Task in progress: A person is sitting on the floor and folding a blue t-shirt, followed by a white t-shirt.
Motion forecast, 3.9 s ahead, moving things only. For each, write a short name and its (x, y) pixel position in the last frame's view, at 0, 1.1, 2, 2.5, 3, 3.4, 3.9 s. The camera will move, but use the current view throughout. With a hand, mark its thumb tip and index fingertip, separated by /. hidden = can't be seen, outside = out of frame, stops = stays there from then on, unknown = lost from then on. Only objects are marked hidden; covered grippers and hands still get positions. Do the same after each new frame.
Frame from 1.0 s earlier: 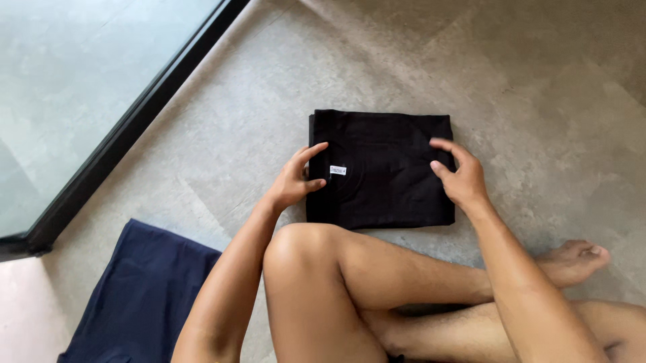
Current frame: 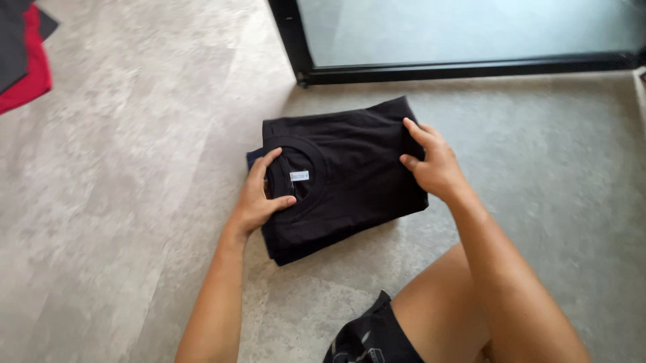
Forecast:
folded black t-shirt: (345, 177) (311, 189) (314, 186) (322, 186) stops
left hand: (300, 202)/(281, 148) (300, 223)/(278, 185) (296, 220)/(278, 186) (297, 218)/(280, 186) (288, 209)/(266, 173) (288, 207)/(258, 163) (338, 216)/(329, 177)
right hand: (402, 159)/(405, 118) (342, 199)/(341, 165) (317, 153)/(323, 130) (360, 143)/(378, 131) (367, 172)/(394, 147) (367, 179)/(392, 149) (373, 185)/(398, 155)

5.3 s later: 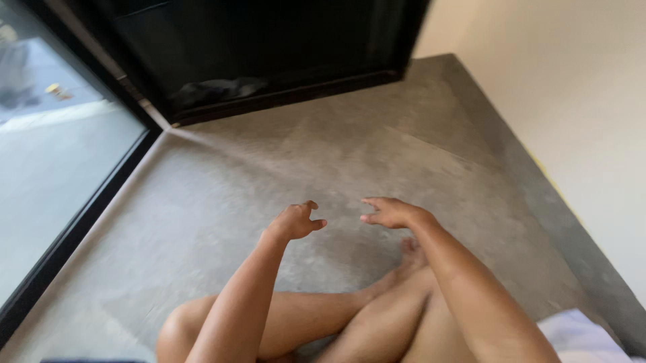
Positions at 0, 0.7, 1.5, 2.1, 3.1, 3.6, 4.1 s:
white t-shirt: (580, 341) (580, 341) outside outside outside outside (628, 318)
left hand: (324, 223)/(314, 209) (553, 332)/(549, 309) outside/(546, 362) outside outside outside (645, 244)/(626, 248)
right hand: (362, 218)/(364, 200) outside outside outside outside outside outside

